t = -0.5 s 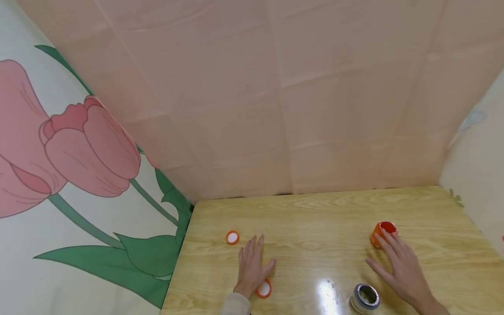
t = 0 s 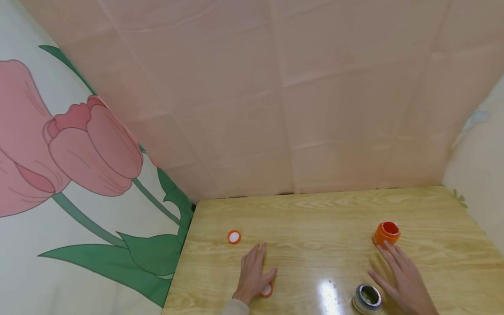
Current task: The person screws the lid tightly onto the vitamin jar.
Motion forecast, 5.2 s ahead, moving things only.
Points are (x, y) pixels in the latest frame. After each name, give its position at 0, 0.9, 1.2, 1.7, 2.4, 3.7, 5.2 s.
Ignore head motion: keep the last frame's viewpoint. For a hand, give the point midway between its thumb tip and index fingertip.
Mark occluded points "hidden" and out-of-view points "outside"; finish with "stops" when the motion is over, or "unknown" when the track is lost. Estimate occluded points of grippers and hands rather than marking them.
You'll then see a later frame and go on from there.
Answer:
left hand: (280, 256) (279, 268) (279, 271) (279, 276) (279, 280) stops
right hand: (384, 258) (387, 271) (388, 277) (387, 288) (383, 296) (370, 298) (364, 298)

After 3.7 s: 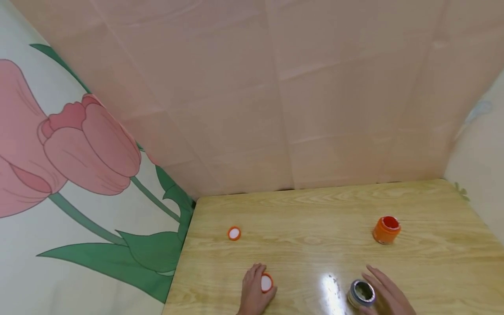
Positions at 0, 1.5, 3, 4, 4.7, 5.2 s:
orange screw lid with white liner: (266, 283) (265, 282) (273, 284) (280, 288) (284, 289) (287, 289)
dark vitamin jar with grey label: (361, 294) (361, 294) (362, 294) (359, 297) (355, 299) (349, 299)
left hand: (280, 277) (277, 279) (286, 283) (292, 288) (297, 289) (299, 289)
right hand: (370, 293) (363, 293) (362, 292) (359, 294) (355, 296) (350, 298)

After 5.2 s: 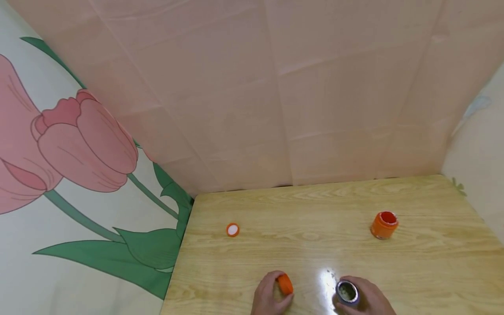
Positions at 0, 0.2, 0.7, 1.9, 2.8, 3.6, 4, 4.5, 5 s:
orange screw lid with white liner: (285, 284) (286, 284) (289, 286) (297, 288) (302, 290) (309, 293) (313, 294) stops
dark vitamin jar with grey label: (347, 294) (345, 295) (341, 297) (339, 298) (335, 298) (327, 297) stops
left hand: (298, 285) (299, 285) (303, 286) (309, 289) (315, 292) (323, 294) (328, 295) (332, 296) (332, 295)
right hand: (348, 293) (346, 294) (340, 298) (338, 295) (335, 296) (329, 297) stops

